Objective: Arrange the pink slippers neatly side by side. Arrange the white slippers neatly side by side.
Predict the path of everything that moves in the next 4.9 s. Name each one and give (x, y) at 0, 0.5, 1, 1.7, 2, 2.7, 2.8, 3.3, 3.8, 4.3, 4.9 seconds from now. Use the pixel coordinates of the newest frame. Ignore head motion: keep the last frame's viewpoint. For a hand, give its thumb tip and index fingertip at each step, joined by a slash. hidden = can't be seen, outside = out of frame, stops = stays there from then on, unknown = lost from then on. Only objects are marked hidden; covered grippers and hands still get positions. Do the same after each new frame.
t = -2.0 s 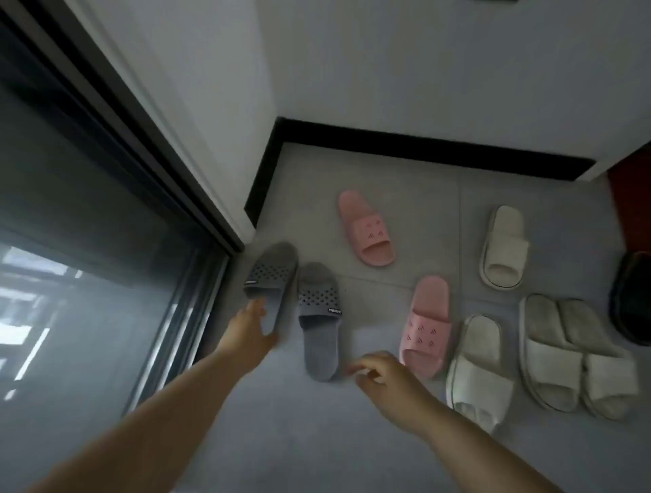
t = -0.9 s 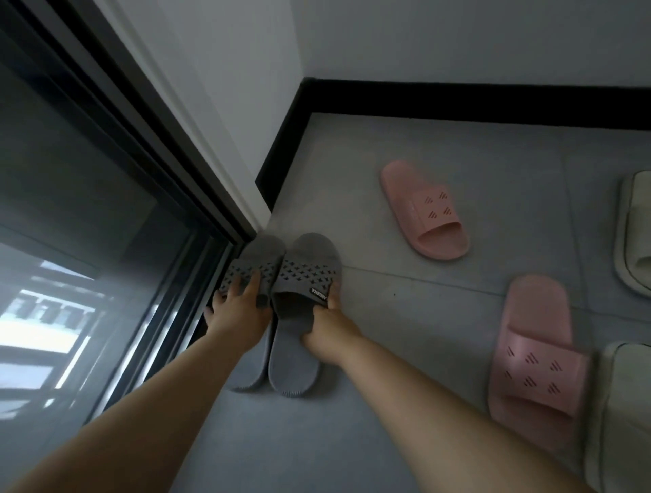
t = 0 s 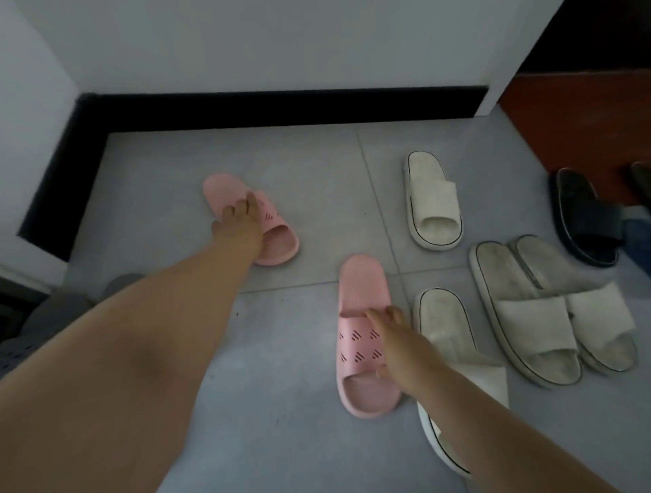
pink slipper: (252, 219) (255, 226) (257, 226) (248, 357) (248, 362) (240, 343) stops
pink slipper: (366, 336) (365, 336) (351, 329) (309, 352) (307, 353) (306, 344) stops
white slipper with black trim: (460, 371) (460, 371) (460, 371) (460, 371) (460, 371) (460, 371) (460, 371) (456, 379) (411, 337) (378, 323) (380, 327)
white slipper with black trim: (433, 200) (433, 200) (433, 200) (433, 200) (433, 200) (433, 200) (433, 200) (433, 200) (426, 209) (452, 317) (451, 324)
left hand: (262, 240)/(245, 192) (246, 242)/(252, 222) (252, 250)/(233, 197) (232, 408)/(240, 335) (233, 411)/(240, 337) (343, 356)/(337, 288) (405, 342)/(401, 278) (462, 429)/(486, 346) (425, 380)/(417, 311) (391, 367)/(379, 306) (461, 378)/(441, 284)
right hand: (383, 361)/(366, 306) (376, 366)/(363, 308) (375, 355)/(355, 298) (333, 380)/(305, 319) (333, 373)/(303, 321) (436, 386)/(391, 329) (523, 395)/(464, 344) (493, 287)/(487, 245) (443, 236)/(437, 186) (485, 351)/(454, 293) outside

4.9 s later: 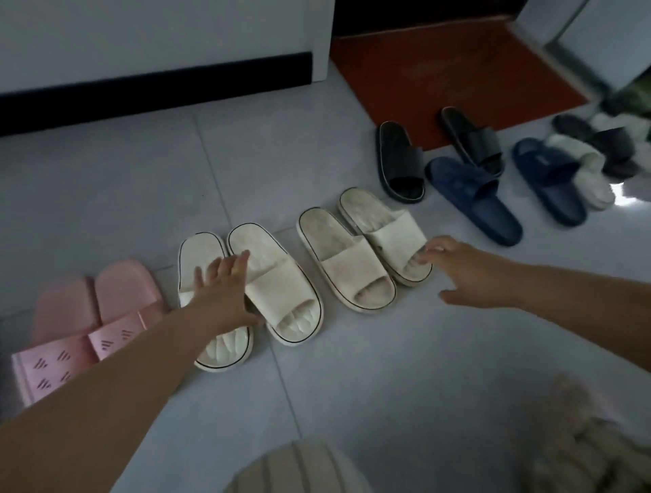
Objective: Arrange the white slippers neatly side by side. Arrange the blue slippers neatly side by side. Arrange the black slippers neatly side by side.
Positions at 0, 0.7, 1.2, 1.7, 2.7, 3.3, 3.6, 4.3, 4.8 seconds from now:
worn off-white slipper: (346, 259) (365, 257) (383, 223) stops
worn off-white slipper: (387, 236) (398, 239) (403, 242) stops
black slipper with white trim: (400, 162) (400, 162) (400, 162) (400, 162) (400, 162) (400, 162) (400, 162) (398, 164) (428, 211)
black slipper with white trim: (472, 141) (472, 141) (472, 141) (472, 141) (472, 141) (472, 141) (472, 141) (466, 147) (461, 199)
navy blue slipper: (474, 200) (474, 200) (474, 200) (479, 201) (626, 190) (572, 178) (559, 188) (570, 180) (570, 180)
navy blue slipper: (549, 181) (549, 181) (549, 181) (549, 181) (551, 183) (542, 210) (548, 204) (558, 194) (558, 194)
left hand: (265, 321)/(244, 247) (402, 265)/(372, 233) (395, 226)/(384, 199) (467, 185)/(452, 154) (538, 178)/(539, 146) (517, 208)/(507, 171) (525, 199)/(512, 169) (428, 182)/(410, 143) (452, 226)/(447, 187)
right hand: (437, 297)/(413, 259) (431, 254)/(395, 219) (496, 205)/(498, 203) (498, 200)/(485, 183) (649, 202)/(641, 185) (590, 191)/(579, 178) (571, 193)/(565, 187) (479, 172)/(475, 129) (490, 207)/(468, 179)

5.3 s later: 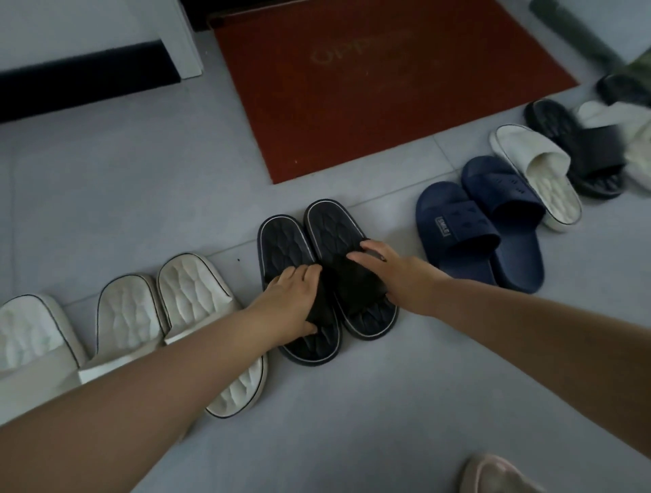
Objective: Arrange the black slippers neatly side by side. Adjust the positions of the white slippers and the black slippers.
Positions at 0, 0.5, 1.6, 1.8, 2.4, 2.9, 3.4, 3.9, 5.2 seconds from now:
black slipper with white trim: (297, 290) (292, 274) (292, 274) (292, 274) (292, 274) (292, 274) (292, 274) hidden hidden
navy blue slipper: (506, 222) (506, 222) (492, 213) (489, 207) stops
navy blue slipper: (456, 244) (456, 244) (444, 229) (439, 217) stops
cream quilted slipper: (537, 176) (537, 176) (537, 176) (537, 176) (546, 173) (583, 142) (622, 164) (589, 179) (567, 190)
cream quilted slipper: (623, 137) (623, 137) (623, 137) (623, 137) (623, 144) outside (547, 199) (519, 209) (513, 210)
black quilted slipper: (577, 147) (577, 147) (577, 147) (577, 147) (577, 147) outside (626, 130) (626, 130) (638, 133)
left hand: (320, 330)/(323, 261) (401, 277)/(393, 211) (441, 221)/(411, 183) (495, 201)/(481, 151) (543, 176)/(541, 155) (575, 168)/(593, 149) (539, 151)/(540, 142) (572, 184)/(578, 151) (569, 202)/(576, 153)
right hand: (393, 284)/(350, 248) (598, 313)/(569, 287) (513, 218)/(489, 206) (543, 205)/(529, 201) (622, 135)/(624, 124) outside (554, 206)/(531, 179) (592, 202)/(560, 180) (631, 142)/(630, 125)

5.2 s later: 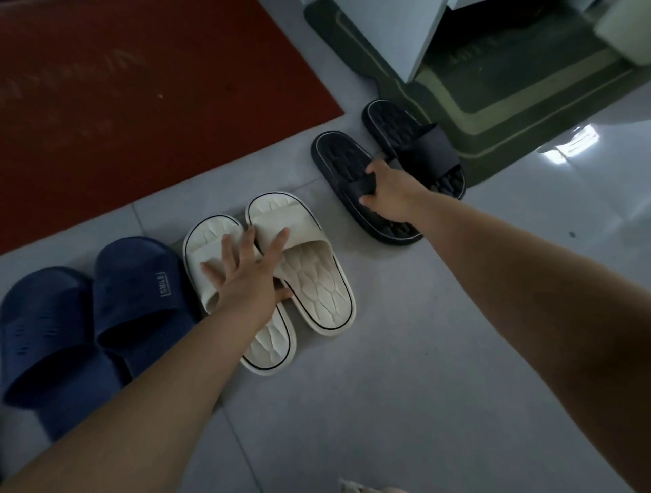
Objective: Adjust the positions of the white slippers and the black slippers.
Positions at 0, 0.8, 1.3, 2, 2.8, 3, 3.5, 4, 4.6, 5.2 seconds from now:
cream quilted slipper: (301, 262) (301, 262) (301, 262) (301, 262) (301, 262) (301, 262) (301, 262) (303, 234) (293, 228) (292, 230)
cream quilted slipper: (239, 295) (236, 280) (231, 275) (233, 277) (233, 276) (233, 277) (233, 275) (245, 259) (240, 261) (233, 257)
black quilted slipper: (364, 188) (367, 194) (365, 195) (416, 136) (403, 162) (402, 161) (404, 177) (404, 177) (404, 177) (404, 164)
black quilted slipper: (415, 150) (404, 168) (401, 170) (379, 190) (358, 192) (355, 189) (352, 185) (352, 185) (352, 185) (354, 189)
left hand: (289, 286)/(285, 224) (233, 277)/(277, 210) (291, 281)/(245, 277) (286, 270)/(243, 258) (285, 264)/(245, 257) (284, 263)/(243, 258) (275, 259)/(253, 251) (281, 247)/(259, 221) (273, 249)/(262, 225) (273, 249)/(251, 220)
right hand: (362, 198)/(370, 172) (404, 190)/(386, 169) (409, 210)/(379, 171) (403, 164)/(410, 154) (385, 163)/(387, 171) (380, 169)/(390, 162) (324, 237)/(329, 210) (332, 203)/(319, 182) (322, 200)/(310, 187) (370, 177)/(369, 165)

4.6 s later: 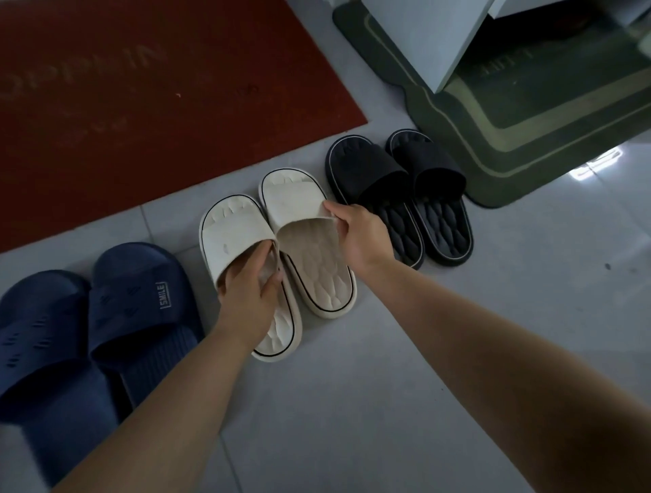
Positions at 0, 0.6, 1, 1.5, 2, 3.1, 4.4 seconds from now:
navy blue slipper: (53, 371) (53, 371) (53, 371) (53, 371) (53, 371) (68, 356) (53, 359)
cream quilted slipper: (249, 278) (242, 272) (242, 272) (239, 274) (242, 270) (241, 256) (241, 256)
black quilted slipper: (431, 196) (431, 182) (420, 184) (428, 192) stops
left hand: (285, 266)/(274, 238) (285, 266)/(263, 232) (287, 271)/(260, 232) (273, 289)/(279, 255) (227, 291)/(220, 252) outside (132, 335)/(111, 268)
right hand: (340, 215)/(328, 200) (393, 193)/(392, 180) (395, 197)/(391, 178) (379, 212)/(359, 209) (276, 275)/(261, 240) (172, 300)/(179, 267) (267, 267)/(258, 238)

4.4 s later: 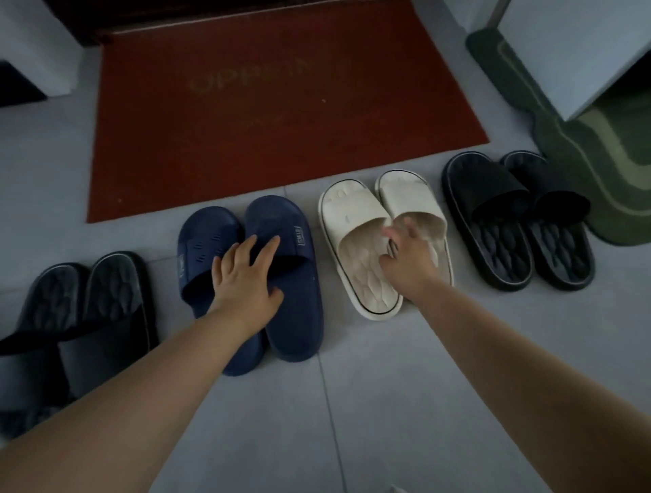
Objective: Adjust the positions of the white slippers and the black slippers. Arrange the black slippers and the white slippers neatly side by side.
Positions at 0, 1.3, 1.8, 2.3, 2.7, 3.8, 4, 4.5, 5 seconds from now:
black slipper with white trim: (36, 346) outside outside (21, 331) (23, 323) (23, 323) (23, 323) (40, 325) (54, 324)
black slipper with white trim: (112, 325) (41, 361) (78, 336) (108, 317) (104, 315) (104, 315) (104, 315) (83, 312) (46, 325)
left hand: (279, 283)/(275, 229) outside outside/(0, 312) outside/(33, 322) outside outside outside outside outside
right hand: (386, 254)/(380, 229) outside unknown

